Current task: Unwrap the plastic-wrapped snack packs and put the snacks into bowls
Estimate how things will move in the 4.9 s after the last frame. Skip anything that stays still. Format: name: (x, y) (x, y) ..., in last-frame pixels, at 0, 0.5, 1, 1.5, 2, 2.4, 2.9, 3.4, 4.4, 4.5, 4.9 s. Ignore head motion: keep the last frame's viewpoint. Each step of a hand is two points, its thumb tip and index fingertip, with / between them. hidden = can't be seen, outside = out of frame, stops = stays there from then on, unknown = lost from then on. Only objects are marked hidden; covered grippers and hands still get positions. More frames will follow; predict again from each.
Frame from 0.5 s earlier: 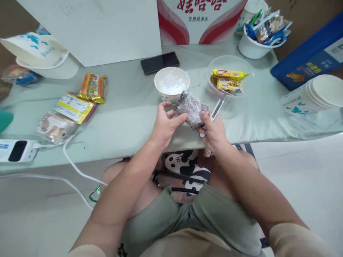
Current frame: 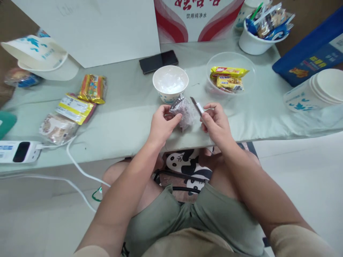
dark brown snack pack: (181, 113) (178, 115) (178, 118) (186, 121) (183, 120) (185, 120) (185, 123) (179, 123) (195, 117) (203, 116) (268, 26)
white utility knife: (200, 110) (192, 120) (225, 113) (232, 117) stops
clear plastic wrap: (183, 113) (179, 114) (179, 116) (176, 115) (180, 118) (184, 120) (177, 132) (167, 136) (174, 129) (174, 128) (181, 130)
left hand: (181, 115)/(174, 110) (177, 116)/(171, 115) (178, 122)/(170, 110) (163, 106)/(160, 109) unknown
right hand: (200, 112)/(205, 112) (194, 123)/(196, 125) (226, 117)/(226, 115) (189, 127)/(184, 112) (215, 118)/(211, 119) (206, 122)/(202, 112) (194, 140)/(192, 147) (185, 130)/(176, 125) (183, 125)/(186, 113) (194, 118)/(196, 108) (246, 45)/(253, 32)

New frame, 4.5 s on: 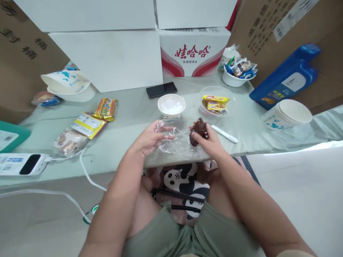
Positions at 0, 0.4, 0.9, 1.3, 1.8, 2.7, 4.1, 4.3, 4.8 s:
dark brown snack pack: (199, 131) (237, 74) (215, 93) stops
clear plastic wrap: (176, 141) (181, 143) (178, 137) (157, 142) (171, 138) (178, 136) (182, 137) (183, 132) (181, 140)
left hand: (174, 138)/(166, 128) (170, 136)/(168, 126) (165, 135)/(168, 125) (149, 147)/(157, 134) (158, 124)/(152, 128) (150, 113)/(144, 112) (152, 126)/(150, 122) (146, 122)/(140, 124) (153, 120)/(152, 127)
right hand: (192, 133)/(193, 125) (225, 84)/(229, 76) (215, 77)/(219, 83) (179, 131)/(187, 115) (191, 117)/(194, 121) (212, 120)/(212, 126) (215, 125)/(220, 126) (224, 123)/(231, 129) (218, 124)/(219, 135)

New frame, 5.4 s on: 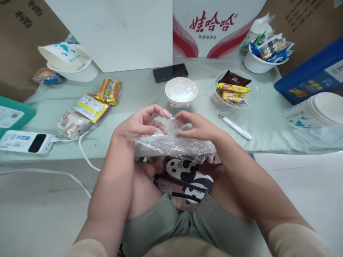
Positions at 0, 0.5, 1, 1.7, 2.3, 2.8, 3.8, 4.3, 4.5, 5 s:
clear plastic wrap: (174, 138) (185, 119) (178, 137) (183, 127) (187, 129) (186, 127) (186, 125) (176, 94) (180, 92) hidden
left hand: (161, 131)/(160, 113) (186, 125)/(184, 118) (169, 114)/(168, 116) (179, 122)/(173, 103) (181, 128)/(184, 121) (176, 123)/(173, 122) (184, 132)/(190, 121) (164, 112)/(163, 105) (158, 110)/(158, 104) (143, 104)/(143, 106)
right hand: (177, 135)/(176, 123) (189, 119)/(199, 125) (199, 121)/(199, 121) (195, 125)/(201, 110) (194, 126)/(197, 122) (199, 124)/(203, 127) (191, 131)/(194, 125) (185, 95)/(179, 94) (175, 97)/(175, 97) (162, 90)/(169, 93)

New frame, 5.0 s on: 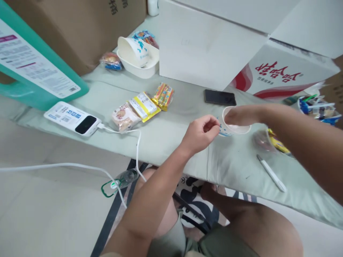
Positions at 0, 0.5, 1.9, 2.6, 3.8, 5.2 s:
white utility knife: (272, 173) hidden (278, 172) (247, 168) (267, 171) (286, 179)
gold and orange snack pack: (163, 96) (164, 102) (242, 158) (241, 146) (227, 153) (234, 153)
clear plastic wrap: (164, 96) (164, 102) (245, 159) (242, 148) (226, 145) (231, 149)
left hand: (218, 127)/(217, 129) (203, 135)/(201, 139) (240, 169)/(243, 152) (244, 159)/(236, 154) (227, 139)/(220, 141) (204, 126)/(204, 123)
right hand: (219, 113)/(229, 120) (168, 107)/(157, 97) (277, 179)/(272, 176) (245, 179)/(240, 168) (266, 174)/(266, 163) (269, 171)/(266, 163)

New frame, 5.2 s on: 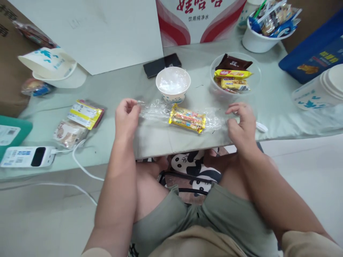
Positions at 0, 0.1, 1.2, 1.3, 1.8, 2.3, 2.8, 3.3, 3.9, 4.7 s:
gold and orange snack pack: (188, 119) (188, 120) (178, 126) (178, 126) (197, 122) (238, 72) (227, 75) (237, 78) stops
clear plastic wrap: (183, 117) (184, 117) (170, 136) (170, 136) (170, 133) (173, 134) (176, 129) (170, 125) (169, 129) (179, 122)
left hand: (141, 108)/(139, 106) (147, 107)/(143, 102) (160, 116)/(157, 120) (161, 114)/(159, 119) (155, 121)/(150, 113) (156, 121)/(154, 114) (157, 124)/(156, 115) (161, 120)/(155, 116) (139, 108)/(140, 115) (152, 134)/(151, 136)
right hand: (225, 120)/(220, 114) (221, 119)/(219, 108) (181, 137)/(168, 129) (181, 138)/(168, 127) (186, 132)/(187, 114) (232, 86)/(241, 55) (224, 86)/(224, 68) (186, 119)/(195, 85) (197, 136)/(198, 137) (200, 133)/(203, 111)

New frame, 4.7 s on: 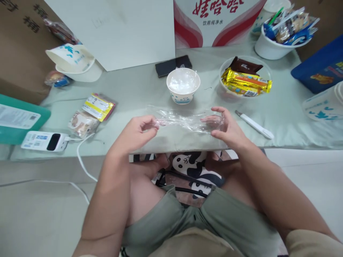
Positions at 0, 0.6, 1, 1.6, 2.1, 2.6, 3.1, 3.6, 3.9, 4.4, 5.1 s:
clear plastic wrap: (185, 121) (176, 124) (179, 123) (177, 124) (179, 121) (178, 136) (185, 124) (190, 126) (188, 136) (191, 132) (193, 122)
left hand: (159, 130)/(158, 131) (139, 120)/(141, 114) (150, 120)/(148, 120) (144, 114)/(146, 116) (147, 115)/(145, 113) (175, 121)/(174, 115) (185, 125)/(179, 116) (181, 122)/(183, 117) (182, 120)/(183, 120) (175, 109)/(179, 117) (192, 123)/(188, 115)
right hand: (206, 133)/(210, 112) (207, 127)/(217, 135) (209, 120)/(211, 115) (209, 120)/(213, 113) (186, 134)/(176, 126) (201, 134)/(197, 141) (206, 118)/(199, 116) (200, 128)/(198, 115) (201, 127)/(192, 120) (210, 118)/(202, 127) (198, 122)/(203, 109)

